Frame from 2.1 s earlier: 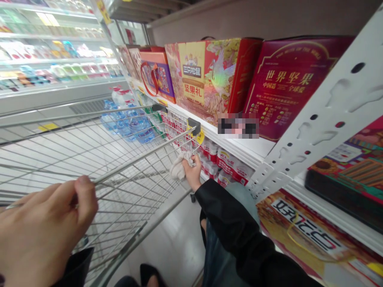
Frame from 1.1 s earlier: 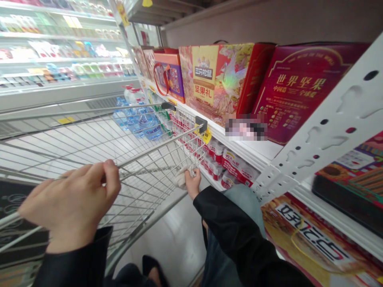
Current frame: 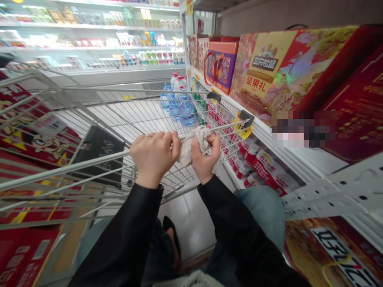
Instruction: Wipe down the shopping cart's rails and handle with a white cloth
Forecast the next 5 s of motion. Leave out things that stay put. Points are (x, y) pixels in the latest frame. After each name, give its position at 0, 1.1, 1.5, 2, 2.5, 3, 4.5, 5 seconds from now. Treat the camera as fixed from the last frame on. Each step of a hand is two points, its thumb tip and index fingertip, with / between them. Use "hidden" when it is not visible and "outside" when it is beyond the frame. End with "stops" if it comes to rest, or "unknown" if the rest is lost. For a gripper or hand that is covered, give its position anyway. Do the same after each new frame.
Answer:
white cloth: (194, 144) (188, 181) (168, 166) (158, 172) (168, 197) (143, 196) (76, 245) (45, 209)
metal wire shopping cart: (135, 143) (117, 160) (116, 159) (113, 161) (111, 168) (109, 168) (103, 168) (119, 165)
left hand: (174, 136)/(170, 149) (136, 157)/(131, 161) (136, 160)/(135, 153) (134, 160)/(136, 157) (35, 171)/(55, 181) (47, 181)/(63, 174) (78, 267)/(57, 249) (53, 225)/(49, 210)
right hand: (198, 143)/(205, 147) (194, 172)/(200, 176) (175, 163)/(184, 165) (160, 166)/(172, 170) (172, 188)/(178, 190) (148, 190)/(156, 190) (80, 230)/(101, 227) (80, 172)/(92, 172)

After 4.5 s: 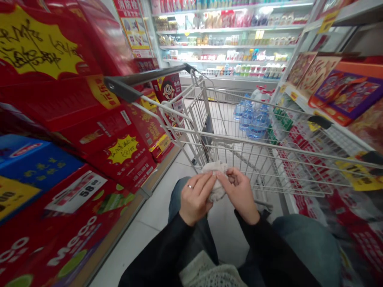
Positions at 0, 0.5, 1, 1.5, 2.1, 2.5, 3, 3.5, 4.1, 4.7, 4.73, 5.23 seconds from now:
white cloth: (215, 179) (195, 150) (182, 138) (219, 191) (219, 179) (218, 173) (224, 192) (208, 167) (184, 143) (197, 162) (192, 157) (194, 168)
left hand: (208, 190)/(214, 174) (196, 160)/(196, 151) (188, 152)/(182, 144) (218, 193)/(222, 187) (223, 187)/(223, 181) (223, 181)/(220, 171) (228, 195)/(229, 190) (214, 174)/(212, 169) (194, 153)/(185, 149) (199, 167)/(194, 162) (194, 160)/(188, 156) (198, 168)/(195, 165)
right hand: (223, 172)/(225, 177) (228, 140)/(229, 142) (231, 141)/(231, 142) (235, 142)/(233, 142) (239, 142)/(236, 143) (240, 142)/(238, 145) (239, 144)/(237, 146) (239, 144)/(238, 148) stops

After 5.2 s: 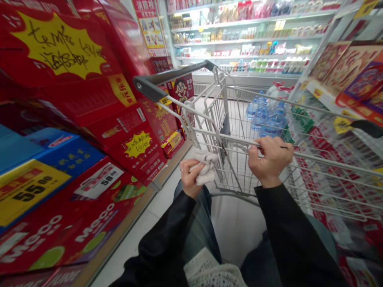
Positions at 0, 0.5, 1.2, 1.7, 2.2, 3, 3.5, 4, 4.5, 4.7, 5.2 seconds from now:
white cloth: (205, 166) (172, 120) (194, 140) (177, 120) (153, 93) (217, 137) (235, 186) (240, 200) (225, 178) (229, 192) (214, 159)
metal wire shopping cart: (259, 147) (259, 148) (259, 152) (263, 151) (266, 148) (270, 152) (270, 151) (270, 151) (269, 152) stops
left hand: (208, 166)/(205, 163) (178, 128)/(173, 125) (195, 140)/(189, 137) unknown
right hand: (253, 147)/(254, 149) (254, 148)/(255, 151) (254, 152)/(256, 155) (254, 152)/(255, 156) (254, 152)/(255, 156) (256, 153)/(253, 153) (257, 154)/(253, 152) stops

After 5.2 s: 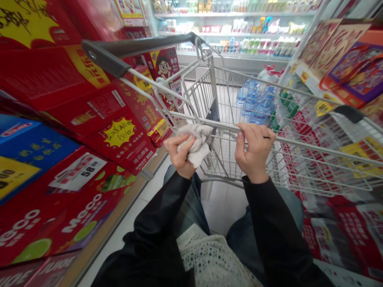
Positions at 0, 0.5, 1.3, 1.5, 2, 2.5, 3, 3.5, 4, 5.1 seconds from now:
white cloth: (196, 143) (192, 148) (186, 149) (156, 107) (201, 169) (198, 160) (195, 152) (213, 172) (217, 175) (178, 126)
left hand: (201, 148)/(194, 140) (194, 151)/(188, 145) (188, 151)/(184, 145) (162, 110)/(147, 99) (203, 170)/(202, 166) unknown

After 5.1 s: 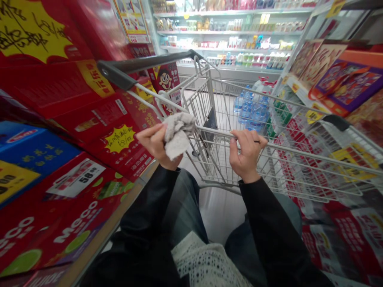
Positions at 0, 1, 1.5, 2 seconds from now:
white cloth: (178, 133) (91, 122) (98, 33) (198, 52)
metal wire shopping cart: (244, 138) (241, 130) (241, 120) (257, 109)
left hand: (179, 130)/(166, 127) (107, 123)/(80, 124) (104, 38)/(81, 18) (205, 45)/(204, 47)
right hand: (233, 140)/(228, 137) (242, 130)/(237, 128) (199, 92)/(193, 79) (242, 76)/(238, 103)

